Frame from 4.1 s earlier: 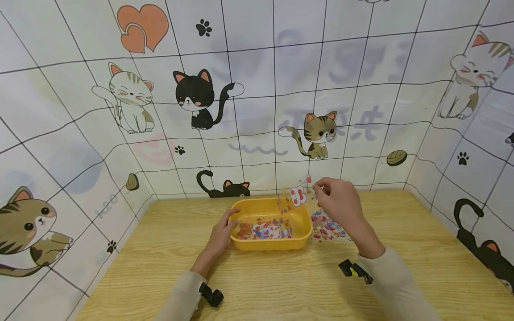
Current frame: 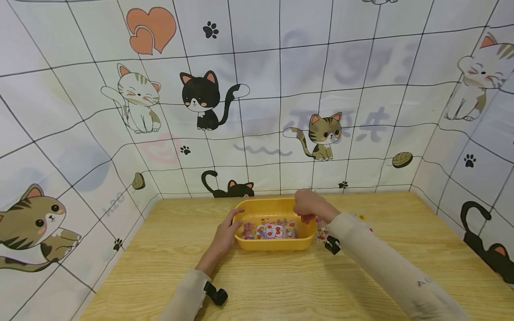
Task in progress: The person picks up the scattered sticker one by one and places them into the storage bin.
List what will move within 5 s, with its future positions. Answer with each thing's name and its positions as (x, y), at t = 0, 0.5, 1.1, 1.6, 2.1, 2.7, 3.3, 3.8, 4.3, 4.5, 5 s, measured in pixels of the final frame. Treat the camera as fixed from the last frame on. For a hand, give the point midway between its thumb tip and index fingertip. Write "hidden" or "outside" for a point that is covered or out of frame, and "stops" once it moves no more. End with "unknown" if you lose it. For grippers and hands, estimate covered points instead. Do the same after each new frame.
right hand: (303, 213) (316, 204) (343, 214) (356, 222) (346, 226) (343, 227) (344, 226) (348, 222) (348, 223) (348, 225) (351, 220)

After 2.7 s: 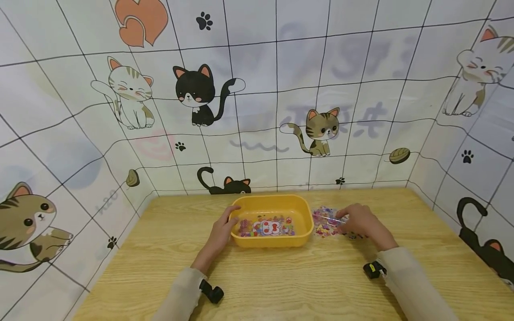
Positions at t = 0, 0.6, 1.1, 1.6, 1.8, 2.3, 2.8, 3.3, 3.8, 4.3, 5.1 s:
clear sticker sheet with small purple and pink figures: (329, 218) (329, 219) (329, 218) (327, 218) (327, 218) (328, 218) (327, 218) (325, 215) (323, 209) (327, 204) (329, 195)
right hand: (340, 223) (341, 223) (345, 219) (345, 220) (345, 222) (348, 217) (347, 219) (345, 216) (344, 209) (347, 201) (351, 192)

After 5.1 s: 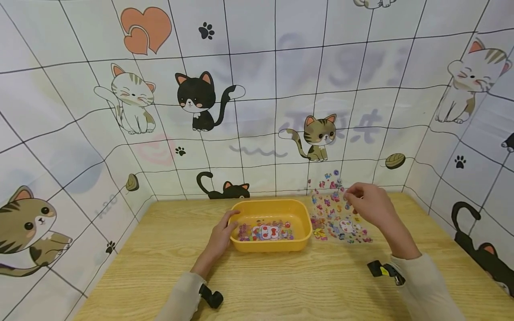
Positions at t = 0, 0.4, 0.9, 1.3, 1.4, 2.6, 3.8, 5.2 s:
clear sticker sheet with small purple and pink figures: (328, 196) (326, 194) (321, 196) (320, 198) (320, 198) (317, 200) (314, 201) (311, 204)
right hand: (348, 195) (348, 194) (343, 196) (342, 197) (342, 197) (339, 199) (335, 200) (331, 202)

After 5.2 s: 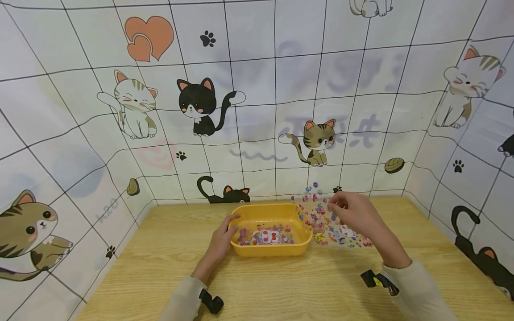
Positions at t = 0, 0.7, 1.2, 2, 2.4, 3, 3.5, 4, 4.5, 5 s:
clear sticker sheet with small purple and pink figures: (311, 208) (308, 210) (306, 212) (305, 210) (305, 210) (303, 213) stops
right hand: (331, 206) (328, 209) (326, 210) (327, 209) (326, 209) (324, 212) (323, 213) stops

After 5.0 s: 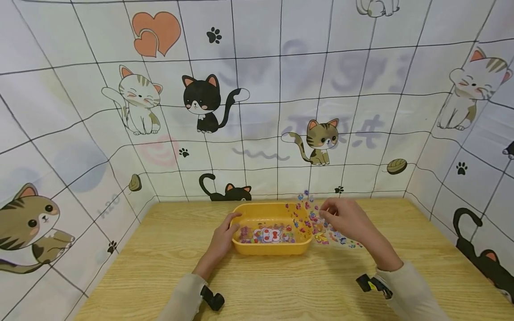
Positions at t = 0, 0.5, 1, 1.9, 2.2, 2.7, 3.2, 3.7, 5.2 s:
clear sticker sheet with small purple and pink figures: (304, 215) (302, 215) (302, 214) (299, 211) (294, 210) (283, 214) (272, 219) (271, 224) (266, 231)
right hand: (323, 214) (320, 216) (320, 215) (320, 211) (315, 210) (300, 209) (283, 208) (278, 207) (279, 233)

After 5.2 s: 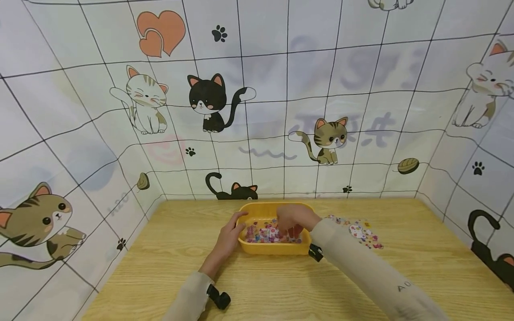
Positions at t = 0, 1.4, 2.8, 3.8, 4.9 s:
clear sticker sheet with white character and yellow accents: (357, 231) (357, 231) (355, 229) (351, 224) (367, 212)
right hand: (285, 234) (343, 213) (365, 232) (368, 229) (396, 202)

